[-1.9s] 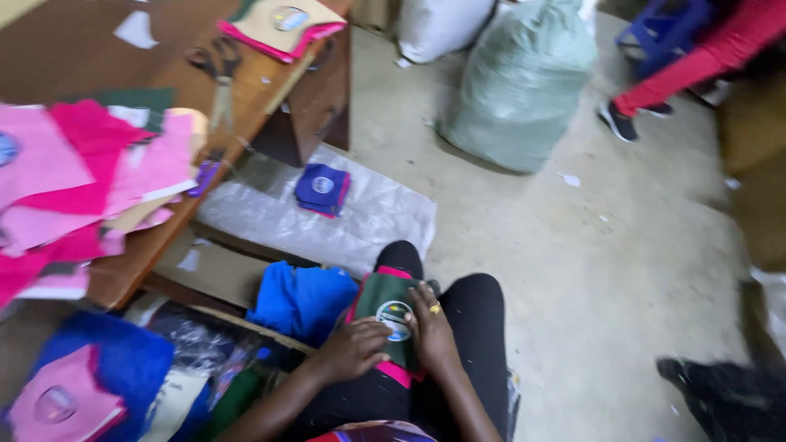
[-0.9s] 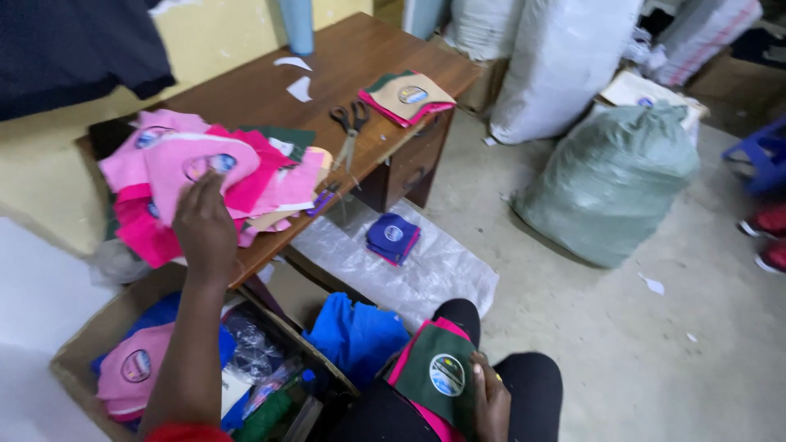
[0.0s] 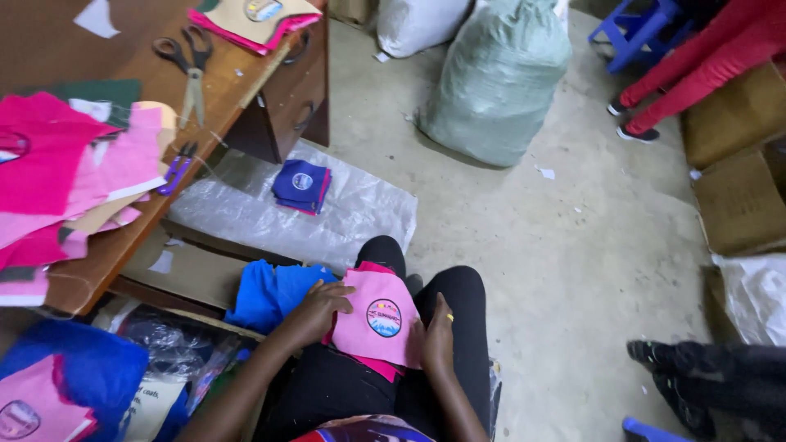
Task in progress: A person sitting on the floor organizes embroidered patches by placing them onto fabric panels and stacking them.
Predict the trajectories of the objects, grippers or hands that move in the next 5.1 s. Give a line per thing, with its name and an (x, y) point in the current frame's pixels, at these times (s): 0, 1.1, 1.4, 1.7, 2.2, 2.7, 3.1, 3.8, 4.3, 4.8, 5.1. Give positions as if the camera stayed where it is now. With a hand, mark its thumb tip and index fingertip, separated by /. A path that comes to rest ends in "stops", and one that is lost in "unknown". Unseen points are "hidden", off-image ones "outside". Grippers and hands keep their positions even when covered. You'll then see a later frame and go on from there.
light pink panel with round patch: (376, 318) (357, 313) (357, 313) (357, 313) hidden hidden hidden hidden hidden hidden hidden
hot pink panel with round patch: (37, 153) outside (27, 193) (340, 307) (386, 313) (376, 294) (362, 317) (340, 334) stops
hot pink panel with round patch: hidden hidden (44, 131) (44, 131) (44, 131) (44, 131) (44, 131) (44, 131) (83, 136) (381, 281) (396, 302)
left hand: (336, 313)/(349, 315) (28, 205)/(27, 193) (118, 222)/(117, 226) (381, 340)/(383, 332) (358, 310)/(355, 284) (369, 322)/(384, 312) (345, 280)/(330, 250) (222, 250)/(225, 230) outside/(7, 150) (331, 266)/(345, 263) (356, 297)/(367, 285)
right hand: (415, 321)/(441, 295) (380, 317)/(380, 300) (377, 319)/(366, 311) (397, 305)/(368, 311) (406, 326)/(426, 282) (359, 340)/(376, 304) (348, 341)/(395, 307) (358, 333)/(377, 299) (359, 337)/(369, 309) (407, 311)/(363, 303) (480, 315)/(434, 287)

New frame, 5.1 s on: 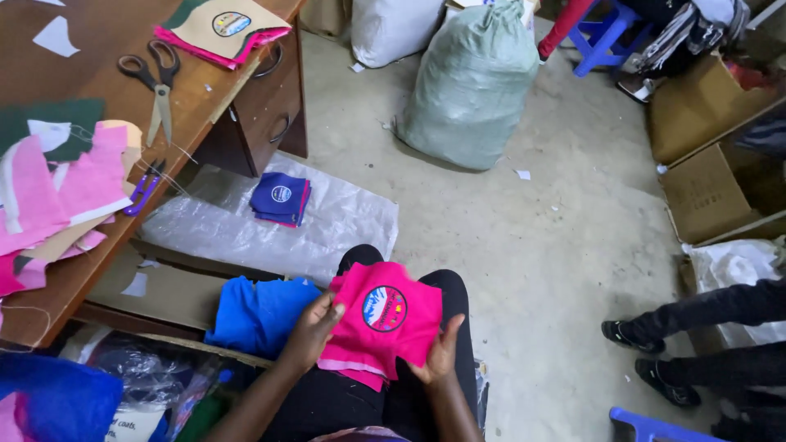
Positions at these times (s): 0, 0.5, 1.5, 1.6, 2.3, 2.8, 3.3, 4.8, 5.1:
hot pink panel with round patch: (383, 314) (373, 360) (348, 333) (347, 332) (335, 337) stops
light pink panel with round patch: (25, 196) (25, 196) (25, 196) (25, 196) (25, 196) outside (32, 229) (362, 331) (362, 329)
left hand: (341, 309)/(352, 297) (363, 350)/(363, 308) (304, 326)/(298, 318) (307, 316)/(313, 295) (100, 206)/(5, 194) (78, 232)/(81, 223) (84, 214)/(80, 207) (337, 313)/(322, 293) (326, 320)/(312, 294)
right hand: (463, 320)/(417, 296) (384, 350)/(378, 340) (342, 339)/(372, 302) (342, 336)/(370, 301) (345, 338)/(349, 316) (344, 341)/(346, 323) (344, 345)/(347, 324) (383, 337)/(407, 305) (387, 338)/(411, 303)

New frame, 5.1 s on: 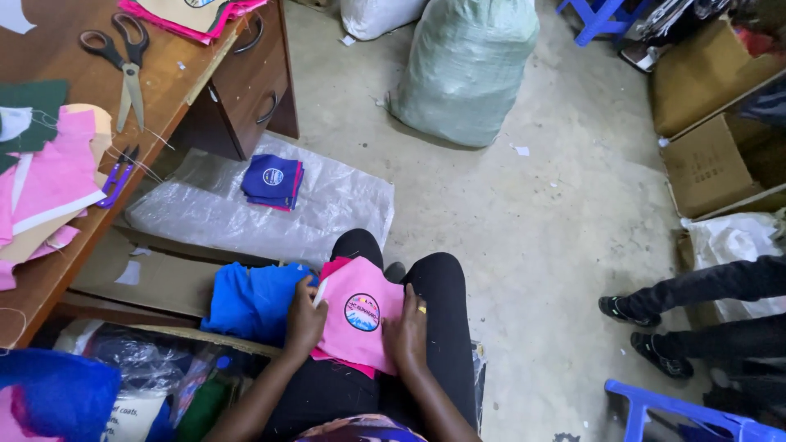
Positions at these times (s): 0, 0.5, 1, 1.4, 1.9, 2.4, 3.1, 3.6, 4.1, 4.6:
light pink panel with round patch: (360, 314) (366, 305) (347, 319) (333, 348) (333, 348) (333, 348) (333, 348) hidden hidden hidden
light pink panel with round patch: outside outside outside outside (53, 203) (351, 304) (381, 300) (361, 319) (353, 323) (333, 357)
left hand: (324, 304)/(310, 278) (373, 306)/(383, 305) (313, 308)/(310, 311) outside (14, 232)/(14, 209) (332, 314)/(333, 313) (328, 302)/(335, 297) (332, 304)/(323, 285) (330, 302)/(331, 274) (248, 261)/(250, 248)
right hand: (386, 321)/(410, 286) (342, 348)/(346, 317) (346, 352)/(351, 316) (363, 321)/(357, 319) (368, 322)/(354, 324) (411, 320)/(384, 300) (375, 325)/(366, 296) (334, 361)/(345, 318) (314, 380)/(332, 328) (325, 376)/(342, 325)

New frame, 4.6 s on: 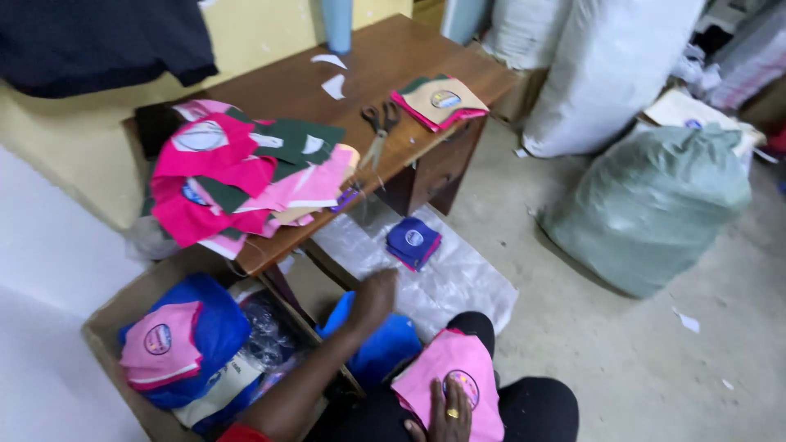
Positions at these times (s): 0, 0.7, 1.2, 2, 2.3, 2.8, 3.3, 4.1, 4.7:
hot pink panel with round patch: (206, 145) (199, 138) (215, 139) (505, 368) (491, 377) (469, 372) (477, 362) (460, 368) (463, 370)
left hand: (391, 284)/(396, 275) (249, 150)/(229, 161) (237, 147)/(235, 150) (437, 344)/(442, 344) (446, 358)/(444, 337) (433, 358)/(438, 326) (474, 381)/(488, 369) (389, 397)/(412, 387) (402, 382)/(397, 374)
right hand: (401, 418)/(435, 379) (429, 396)/(447, 375) (426, 398)/(438, 380) (489, 384)/(486, 372) (482, 393)/(482, 382) (463, 392)/(488, 360) (432, 393)/(445, 377) (438, 383)/(437, 371) (432, 385)/(436, 371)

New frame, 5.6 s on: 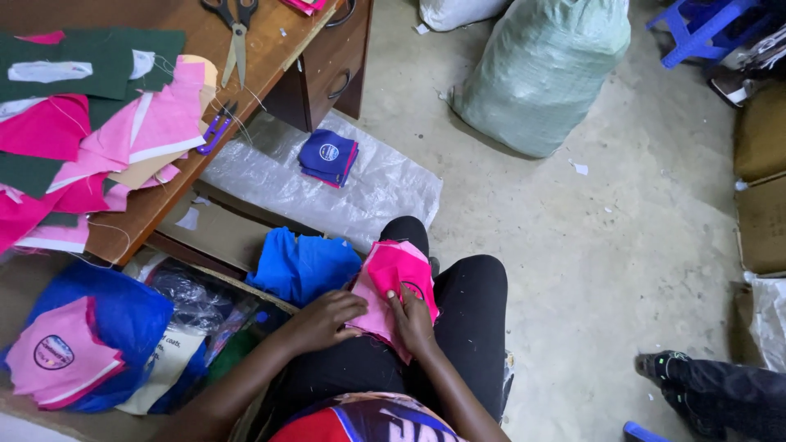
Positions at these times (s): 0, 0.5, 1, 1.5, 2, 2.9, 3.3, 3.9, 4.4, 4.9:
light pink panel with round patch: (372, 313) (368, 306) (373, 311) (369, 311) (393, 287) (399, 281) (401, 279) (396, 281) hidden hidden
hot pink panel with round patch: (400, 280) (400, 277) (401, 276) (399, 275) (403, 266) (406, 269) (404, 259) (403, 259) (403, 267) (400, 258)
left hand: (360, 332)/(365, 315) (352, 302)/(359, 301) (355, 331)/(366, 313) (375, 293)/(376, 292) (365, 339)/(371, 319) (397, 285)/(403, 281) (374, 334)/(374, 315) (360, 320)/(358, 314) (394, 289)/(396, 287) (358, 324)/(368, 312)
right hand: (389, 293)/(392, 285) (389, 295)/(390, 287) (391, 292)/(385, 299) (378, 301)/(382, 303) (394, 296)/(389, 298) (386, 299)/(388, 303) (403, 287)/(400, 299) (401, 294)/(397, 304) (391, 302)/(391, 308) (394, 297)/(391, 301)

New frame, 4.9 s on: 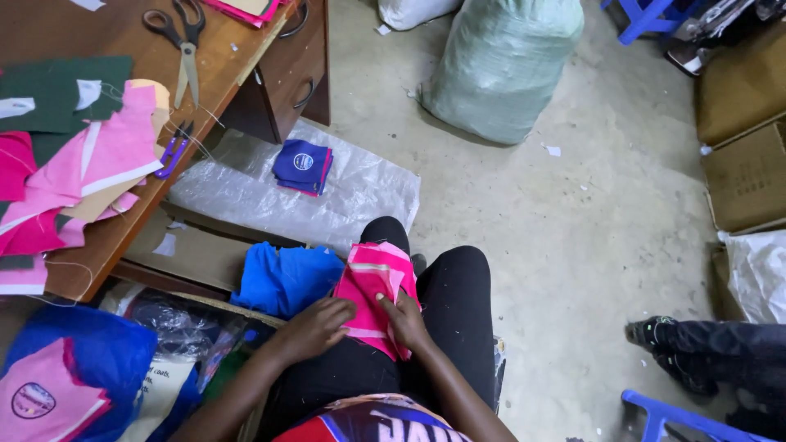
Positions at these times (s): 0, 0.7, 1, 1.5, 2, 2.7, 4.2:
hot pink panel with round patch: (384, 260) (387, 260) (387, 261) (392, 276) (387, 258) (387, 272) (383, 280)
left hand: (347, 331)/(355, 318) (352, 301)/(355, 306) (350, 298)/(351, 299) (380, 287)/(380, 287) (342, 326)/(351, 311) (334, 279)/(350, 276) (336, 315)/(344, 298)
right hand: (382, 300)/(380, 305) (380, 302)/(381, 310) (380, 303)/(382, 312) (373, 304)/(377, 316) (381, 296)/(381, 312) (376, 297)/(370, 304) (360, 317)/(372, 314)

